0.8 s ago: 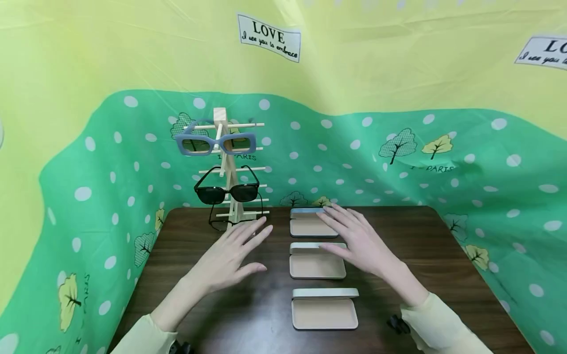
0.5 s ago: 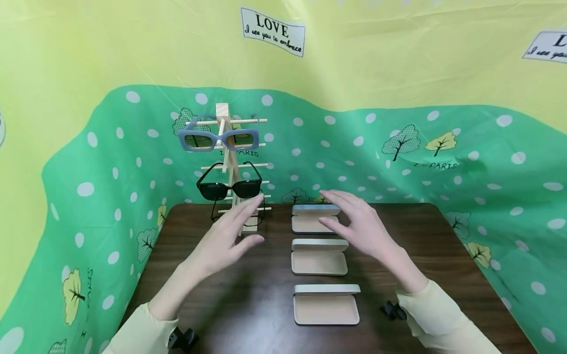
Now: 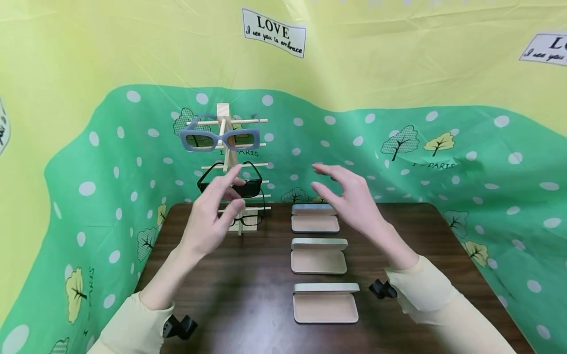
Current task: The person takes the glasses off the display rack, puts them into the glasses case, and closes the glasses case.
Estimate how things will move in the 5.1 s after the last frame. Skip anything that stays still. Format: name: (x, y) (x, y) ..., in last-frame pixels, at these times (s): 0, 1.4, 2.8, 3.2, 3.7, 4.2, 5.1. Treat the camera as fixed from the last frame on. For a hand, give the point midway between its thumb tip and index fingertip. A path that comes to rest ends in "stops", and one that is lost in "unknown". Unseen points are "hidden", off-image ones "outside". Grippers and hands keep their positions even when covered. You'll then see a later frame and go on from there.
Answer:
blue-framed sunglasses: (221, 140) (221, 141) (225, 140) (251, 152) (286, 179) (305, 202) (313, 233)
left hand: (249, 182) (181, 126) (193, 133) (216, 143) (255, 166) (275, 189) (291, 222)
right hand: (322, 176) (270, 133) (272, 131) (297, 140) (332, 163) (347, 188) (351, 219)

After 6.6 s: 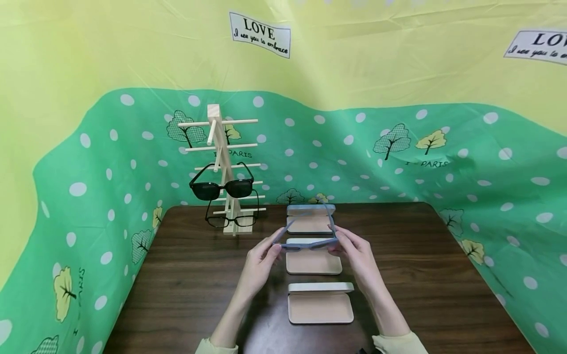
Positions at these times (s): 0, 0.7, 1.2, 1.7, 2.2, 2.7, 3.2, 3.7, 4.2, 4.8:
blue-framed sunglasses: (308, 245) (308, 245) (307, 246) (306, 246) (307, 247) (309, 251) (308, 259) (313, 273) (315, 286) (318, 301)
left hand: (290, 238) (290, 239) (293, 242) (292, 245) (292, 246) (296, 249) (294, 258) (296, 273) (298, 286) (302, 299)
right hand: (342, 230) (342, 233) (341, 236) (341, 241) (338, 246) (341, 250) (342, 258) (345, 273) (350, 287) (352, 301)

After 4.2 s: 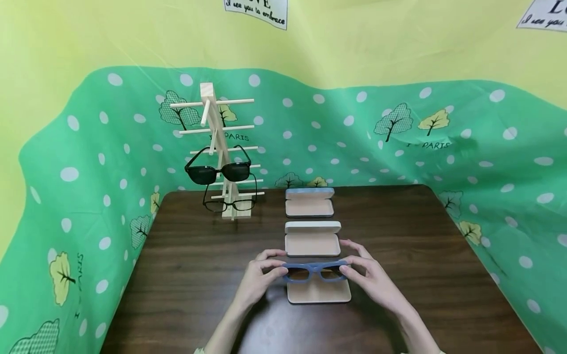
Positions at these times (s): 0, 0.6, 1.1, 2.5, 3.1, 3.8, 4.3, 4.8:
blue-framed sunglasses: (315, 270) (318, 284) (318, 287) (319, 284) (320, 283) (320, 283) (319, 281) (316, 278)
left hand: (297, 270) (301, 283) (302, 285) (303, 284) (303, 285) (303, 287) (302, 285) (296, 279)
right hand: (349, 271) (350, 285) (350, 288) (351, 283) (352, 278) (350, 277) (353, 275) (360, 263)

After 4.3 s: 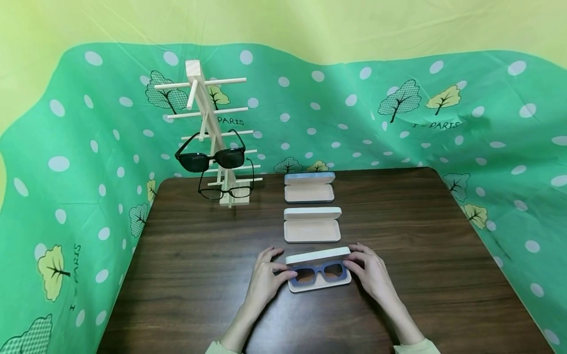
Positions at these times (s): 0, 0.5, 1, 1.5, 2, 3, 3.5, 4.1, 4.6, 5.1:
left hand: (302, 275) (295, 269) (295, 258) (298, 259) (297, 254) (298, 255) (298, 258) stops
right hand: (354, 264) (362, 252) (359, 244) (351, 253) (349, 253) (346, 254) (348, 255) stops

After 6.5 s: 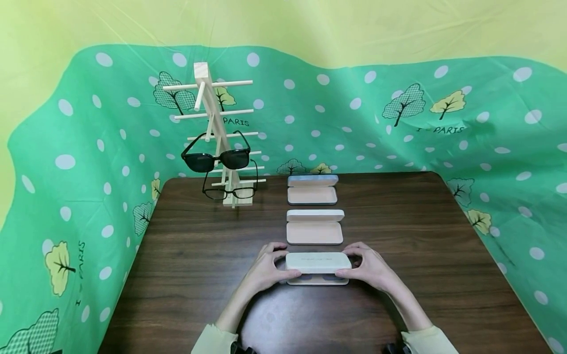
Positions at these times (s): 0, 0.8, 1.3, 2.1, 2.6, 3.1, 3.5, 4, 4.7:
left hand: (303, 264) (304, 267) (303, 271) (303, 273) (303, 271) (289, 253) (269, 235) (257, 221) (229, 201)
right hand: (348, 265) (347, 269) (347, 273) (347, 275) (345, 272) (341, 244) (329, 225) (310, 207) (285, 174)

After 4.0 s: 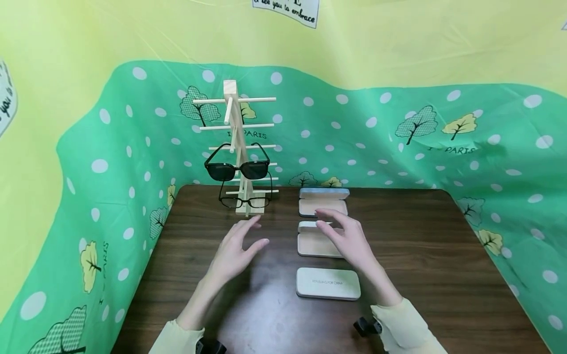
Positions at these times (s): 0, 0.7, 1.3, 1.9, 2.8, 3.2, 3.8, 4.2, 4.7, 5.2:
black sunglasses: (237, 170) (237, 170) (237, 170) (238, 170) (238, 172) (238, 174) (249, 194) (264, 201) (289, 215) (299, 222)
left hand: (272, 230) (247, 209) (224, 187) (212, 166) (216, 167) (215, 170) (226, 189) (241, 199) (268, 207) (279, 212)
right hand: (325, 217) (303, 185) (291, 172) (279, 165) (273, 165) (276, 166) (287, 183) (301, 194) (326, 209) (336, 218)

